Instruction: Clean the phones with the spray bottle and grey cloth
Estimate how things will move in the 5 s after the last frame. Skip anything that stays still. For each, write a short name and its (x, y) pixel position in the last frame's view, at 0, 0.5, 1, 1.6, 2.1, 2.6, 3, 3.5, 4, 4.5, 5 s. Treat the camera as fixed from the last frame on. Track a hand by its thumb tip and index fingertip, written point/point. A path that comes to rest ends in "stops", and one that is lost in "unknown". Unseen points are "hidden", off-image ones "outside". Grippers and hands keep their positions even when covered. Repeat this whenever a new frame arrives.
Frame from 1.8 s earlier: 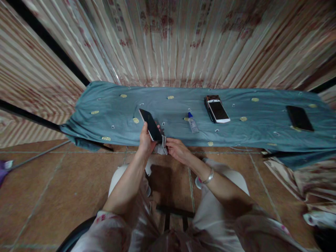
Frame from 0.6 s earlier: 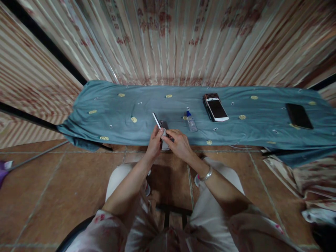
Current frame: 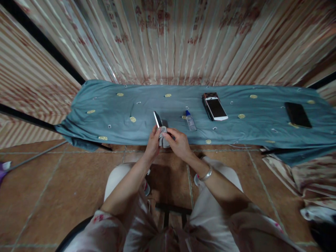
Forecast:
white smartphone with dual camera: (158, 122) (160, 126) (165, 133) (170, 140) (165, 133) (162, 129) (158, 127) (157, 126) (162, 129) (156, 126) (161, 130)
small grey cloth: (163, 137) (161, 134) (161, 128) (168, 120) (168, 123) (154, 138) (154, 142) (160, 138) (154, 141) (159, 137) (166, 128)
left hand: (162, 126)/(161, 126) (157, 125)/(163, 129) (159, 127)/(166, 129) (167, 131)/(174, 130) (158, 127)/(166, 128) (155, 126)/(161, 130) (150, 126)/(161, 124) (149, 124)/(158, 123) (155, 129)/(163, 127) (148, 124)/(157, 123) (154, 126)/(163, 124)
right hand: (163, 134)/(161, 133) (164, 137)/(157, 132) (165, 134)/(158, 127) (173, 128)/(166, 119) (172, 129)/(165, 122) (161, 145)/(152, 137) (163, 149)/(152, 141) (167, 146)/(158, 138) (161, 149)/(151, 141) (166, 145)/(156, 137) (171, 134)/(165, 128)

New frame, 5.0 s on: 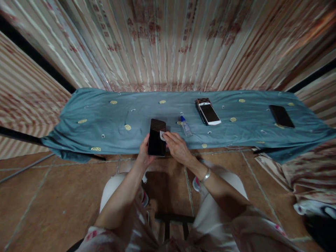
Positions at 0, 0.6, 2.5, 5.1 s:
white smartphone with dual camera: (157, 137) (162, 141) (165, 139) (158, 138)
small grey cloth: (163, 136) (170, 128) (155, 146) (155, 153)
left hand: (150, 134)/(159, 132) (156, 137)/(165, 136) (153, 136)/(163, 143) (151, 135)/(160, 133)
right hand: (168, 142)/(161, 135) (174, 133)/(168, 127) (158, 152)/(152, 146) (161, 159)/(154, 158)

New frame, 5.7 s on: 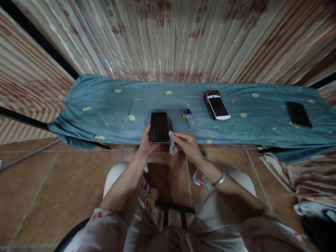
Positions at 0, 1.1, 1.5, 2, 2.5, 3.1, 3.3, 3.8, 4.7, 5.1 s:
white smartphone with dual camera: (159, 127) (169, 140) (173, 146) (175, 147) (173, 147) (170, 143) (170, 143) (171, 143) (167, 134) (162, 130)
small grey cloth: (173, 143) (183, 125) (186, 129) (176, 126) (171, 126) (164, 137) (164, 139) (165, 141) (161, 143) (159, 147)
left hand: (151, 125)/(158, 122) (163, 134)/(170, 134) (167, 138)/(173, 139) (170, 139)/(176, 141) (166, 137)/(178, 137) (163, 135)/(170, 137) (163, 136)/(170, 138) (166, 137)/(169, 140) (160, 132)/(165, 137) (155, 129)/(167, 131)
right hand: (172, 136)/(170, 135) (182, 121)/(181, 121) (180, 126)/(179, 127) (177, 126)/(175, 127) (174, 130)/(168, 129) (167, 143)/(160, 141) (167, 142)/(161, 139) (169, 142)/(162, 140) (165, 148)/(160, 143) (164, 152)/(156, 150)

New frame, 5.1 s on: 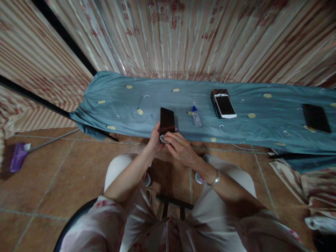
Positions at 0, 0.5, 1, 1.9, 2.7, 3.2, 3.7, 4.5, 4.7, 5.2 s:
white smartphone with dual camera: (167, 124) (167, 125) (174, 131) (180, 139) (176, 134) (173, 126) (169, 124) (173, 130) (176, 133) (173, 129)
small grey cloth: (163, 139) (172, 132) (182, 121) (185, 118) (173, 127) (164, 136) (163, 141) (180, 124) (185, 118) (188, 120)
left hand: (161, 123)/(171, 125) (161, 120)/(167, 123) (169, 126)/(178, 128) (177, 132)/(182, 135) (172, 128)/(176, 130) (167, 126)/(171, 129) (163, 122)/(172, 124) (168, 125)/(175, 127) (170, 127)/(180, 128) (167, 124)/(177, 126)
right hand: (167, 144)/(161, 141) (176, 137)/(170, 134) (186, 125)/(181, 124) (187, 121)/(182, 119) (177, 131)/(171, 129) (169, 140)/(162, 139) (168, 144)/(161, 143) (184, 129)/(178, 127) (189, 122)/(184, 120) (190, 116)/(191, 116)

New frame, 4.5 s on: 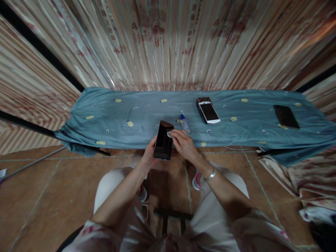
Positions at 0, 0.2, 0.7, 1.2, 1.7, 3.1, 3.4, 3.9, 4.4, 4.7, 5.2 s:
white smartphone with dual camera: (164, 140) (166, 142) (163, 139) (161, 136) (166, 129) (158, 137) (158, 137) (158, 137) (159, 135) (160, 134) (159, 139)
small grey cloth: (170, 134) (174, 127) (177, 128) (175, 130) (171, 137) hidden hidden hidden hidden hidden hidden
left hand: (158, 136)/(165, 136) (160, 137)/(170, 138) (157, 135)/(167, 135) (157, 132)/(163, 135) (165, 136)/(164, 130) (96, 237)/(150, 208) outside/(152, 198) unknown
right hand: (174, 138)/(168, 136) (178, 131)/(173, 130) (178, 125)/(180, 125) (177, 127)/(179, 126) (168, 128)/(168, 131) (167, 133)/(166, 131) (168, 132)/(167, 129) (167, 132)/(168, 130) (168, 131)/(168, 129) (169, 129)/(170, 127) (165, 130)/(167, 132)

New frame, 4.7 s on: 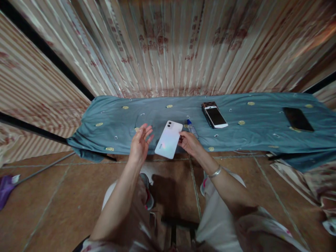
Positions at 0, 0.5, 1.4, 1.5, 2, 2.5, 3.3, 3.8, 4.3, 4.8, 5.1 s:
white smartphone with dual camera: (169, 139) (168, 145) (167, 149) (167, 149) (167, 148) (172, 152) (176, 150) (176, 151) (173, 149) (167, 144) (165, 144)
small grey cloth: hidden hidden (180, 134) (180, 133) (161, 141) (168, 133) (174, 130) (175, 130) (179, 134) (174, 138) (172, 139)
left hand: (143, 126)/(148, 125) (157, 139)/(170, 140) (157, 142)/(175, 143) (157, 142)/(176, 143) (160, 143)/(171, 140) (165, 146)/(179, 148) (169, 144)/(183, 148) (170, 143)/(183, 148) (167, 140)/(181, 146) (160, 137)/(171, 137) (158, 136)/(170, 138)
right hand: (178, 134)/(179, 132) (174, 135)/(176, 137) (182, 129)/(182, 129) (181, 130)/(180, 129) (166, 148)/(159, 143) (174, 138)/(166, 132) (178, 134)/(172, 131) (178, 133)/(173, 130) (178, 131)/(177, 131) (172, 137)/(171, 140) (170, 139)/(170, 142)

